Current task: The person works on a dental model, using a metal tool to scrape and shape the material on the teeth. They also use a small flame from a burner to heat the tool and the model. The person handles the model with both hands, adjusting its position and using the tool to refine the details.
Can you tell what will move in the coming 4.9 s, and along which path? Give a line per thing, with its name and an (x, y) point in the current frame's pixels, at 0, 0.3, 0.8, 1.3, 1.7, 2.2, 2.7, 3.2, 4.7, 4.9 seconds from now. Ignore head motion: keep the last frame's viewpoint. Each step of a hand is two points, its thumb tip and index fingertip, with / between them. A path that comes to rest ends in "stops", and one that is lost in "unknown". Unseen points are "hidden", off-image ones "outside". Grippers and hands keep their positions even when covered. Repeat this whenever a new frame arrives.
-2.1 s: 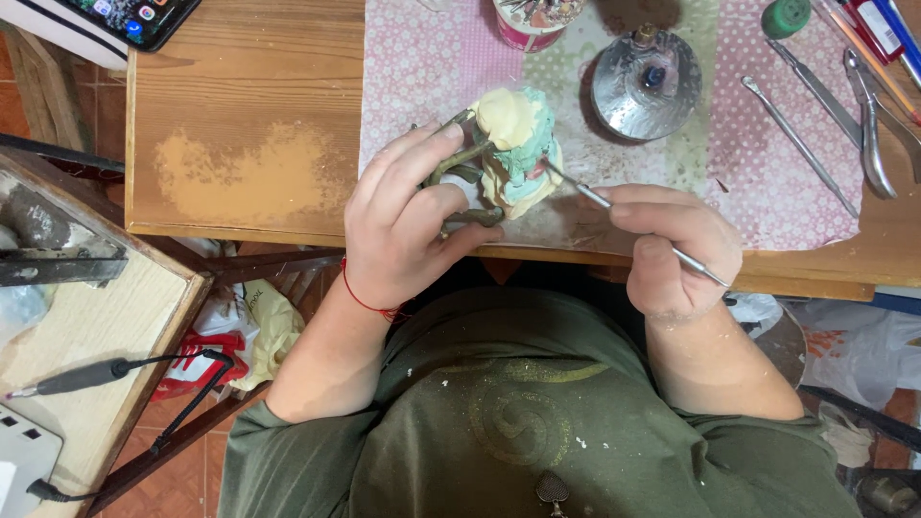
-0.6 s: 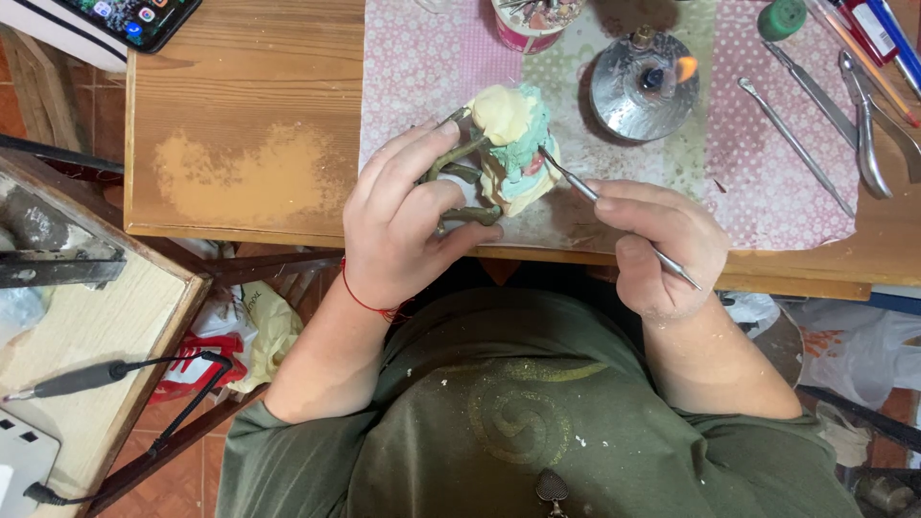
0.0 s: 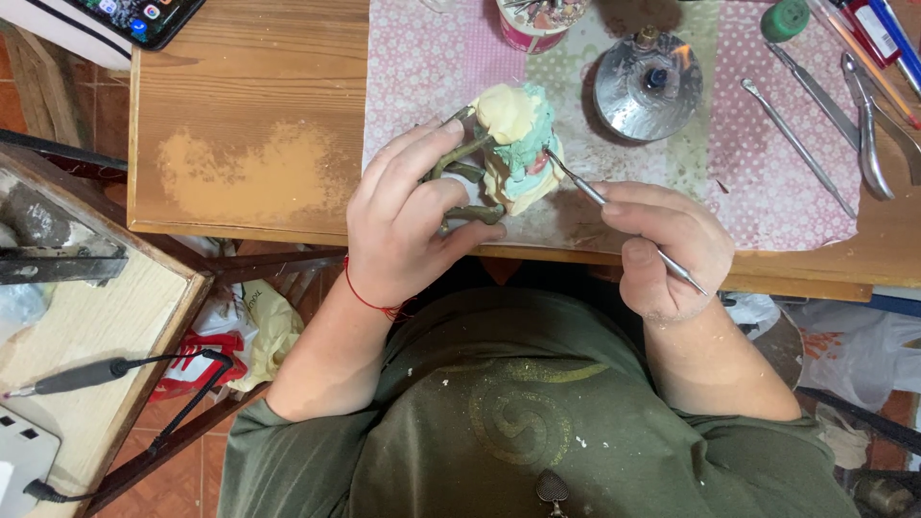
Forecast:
metal wax spatula: (626, 222) (730, 187) (837, 13) (673, 175) (635, 205) (740, 169) (778, 112) (774, 116) (630, 232) (630, 239)
left hand: (507, 219)/(457, 198) (508, 223)/(457, 197) (505, 226)/(452, 195) (500, 232)/(449, 191) (500, 233)/(451, 194) (500, 238)/(448, 193) (502, 229)/(453, 192) (505, 227)/(452, 193) (505, 237)/(450, 201) (504, 236)/(452, 202)
right hand: (639, 236)/(612, 214) (757, 189)/(705, 160) outside (712, 174)/(672, 167) (651, 218)/(625, 196) (752, 165)/(716, 151) (807, 100)/(763, 95) (803, 110)/(758, 103) (636, 245)/(617, 225) (630, 250)/(608, 230)

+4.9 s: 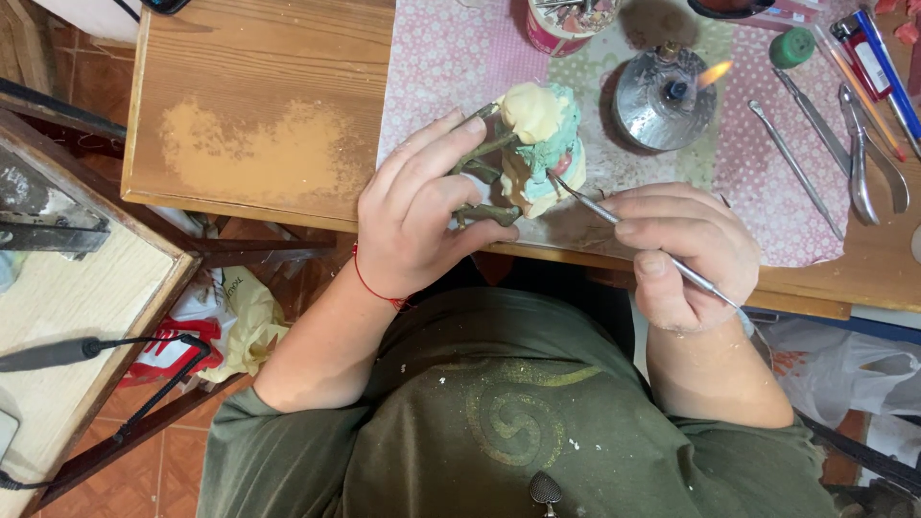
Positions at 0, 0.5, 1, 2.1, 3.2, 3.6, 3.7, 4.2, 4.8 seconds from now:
metal wax spatula: (648, 242) (662, 199) (662, 196) (667, 182) (852, 42) (850, 62) (848, 71) (786, 143) (663, 210)
right hand: (648, 252)/(624, 233) (687, 199)/(657, 189) (691, 197)/(661, 190) (704, 178)/(666, 171) (887, 35)/(840, 27) (892, 53)/(845, 44) (895, 65)/(845, 54) (814, 129)/(767, 132) (687, 222)/(659, 205)

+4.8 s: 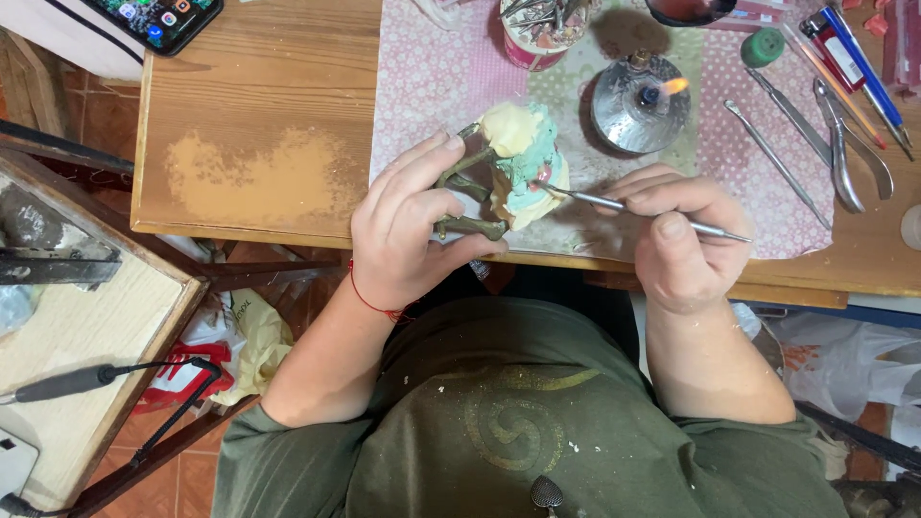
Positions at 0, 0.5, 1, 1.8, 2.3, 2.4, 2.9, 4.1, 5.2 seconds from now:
dental model on hinged metal articulator: (508, 168) (510, 169) (509, 168) (509, 169) (509, 170) (509, 169) (510, 169) (506, 171) (509, 209)
metal wax spatula: (642, 211) (652, 204) (650, 199) (654, 210) (643, 222) (650, 218) (643, 221) (730, 156) (604, 169)
left hand: (504, 249)/(459, 202) (506, 250)/(459, 201) (504, 251)/(459, 203) (507, 251)/(458, 204) (506, 252)/(459, 203) (505, 252)/(459, 203) (506, 252)/(459, 203) (507, 247)/(455, 207) (511, 261)/(450, 224)
right hand: (665, 222)/(639, 207) (676, 214)/(648, 201) (675, 211)/(647, 197) (677, 222)/(650, 208) (660, 230)/(640, 216) (667, 226)/(647, 213) (656, 232)/(637, 217) (747, 143)/(722, 143) (547, 268)/(604, 200)

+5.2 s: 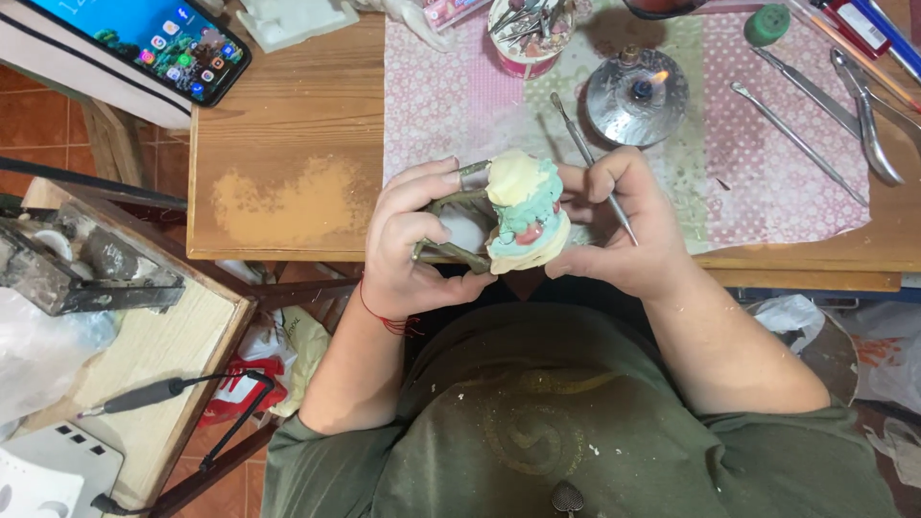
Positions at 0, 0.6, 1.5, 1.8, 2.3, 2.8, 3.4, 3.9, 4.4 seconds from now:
dental model on hinged metal articulator: (504, 216) (519, 215) (505, 207) (492, 184) (456, 219) (447, 236) (483, 143) (496, 127) (495, 137)
metal wax spatula: (596, 170) (601, 177) (601, 172) (576, 179) (599, 184) (757, 121) (810, 37) (783, 21) (789, 27)
left hand: (508, 266)/(446, 235) (496, 255)/(453, 218) (444, 159)/(491, 130) (458, 135)/(468, 122) (448, 214)/(446, 155) (466, 274)/(458, 172) (512, 175)/(458, 96) (521, 153)/(471, 91) (531, 148)/(473, 95)
right hand: (549, 270)/(600, 200) (538, 296)/(603, 208) (504, 288)/(588, 221) (501, 270)/(568, 210) (515, 288)/(584, 261) (734, 144)/(735, 90) (849, 30)/(825, 31) (820, 11)/(790, 10) (827, 12)/(796, 13)

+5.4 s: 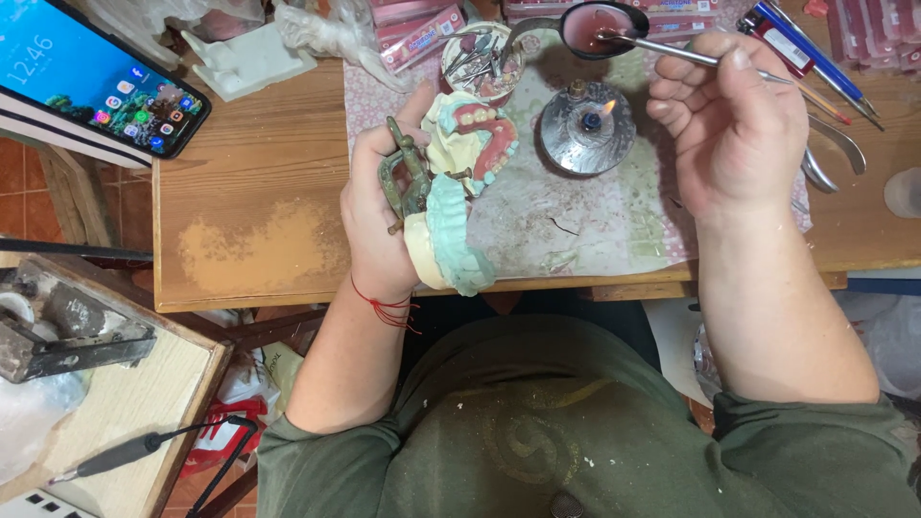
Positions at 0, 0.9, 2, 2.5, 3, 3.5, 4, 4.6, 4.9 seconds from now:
dental model on hinged metal articulator: (443, 184) (452, 189) (452, 189) (438, 187) (423, 186) (437, 191) (447, 208) stops
metal wax spatula: (696, 58) (686, 140) (594, 201) (582, 216) (643, 167) (675, 141) (676, 142) (675, 142) (699, 125)
left hand: (476, 183)/(420, 150) (465, 183)/(427, 151) (471, 186)/(430, 149) (466, 200)/(407, 147) (435, 198)/(401, 144) (451, 214)/(416, 149) (461, 188)/(429, 163) (468, 206)/(427, 161) (464, 189)/(434, 158)
right hand: (730, 51)/(702, 46) (704, 134)/(687, 135) (610, 209)/(592, 202) (597, 231)/(581, 223) (662, 182)/(635, 160) (701, 125)/(668, 130) (685, 131)/(669, 133) (686, 131)/(670, 133) (705, 114)/(695, 116)

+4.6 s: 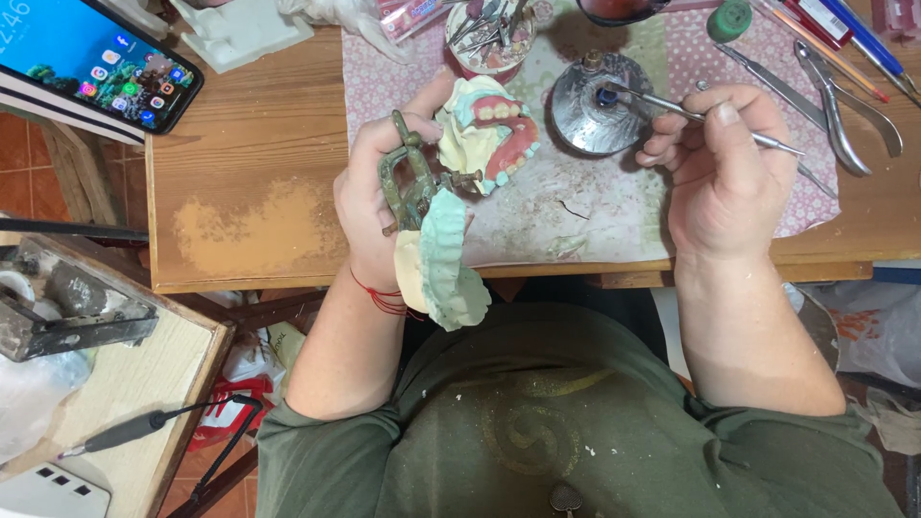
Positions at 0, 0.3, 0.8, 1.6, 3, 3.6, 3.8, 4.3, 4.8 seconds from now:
metal wax spatula: (702, 119) (731, 100) (746, 28) (675, 150) (612, 187) (551, 226) (561, 224) (594, 185) (590, 187)
left hand: (475, 188)/(432, 138) (471, 169)/(439, 135) (466, 182)/(440, 143) (471, 188)/(439, 144) (459, 172)/(426, 138) stops
right hand: (715, 106)/(696, 109) (739, 87)/(726, 90) (777, 1)/(727, 5) (700, 134)/(659, 139) (639, 198)/(611, 183) (564, 260)/(548, 234) (581, 239)/(557, 227) (611, 198)/(586, 182) (600, 204)/(577, 188)

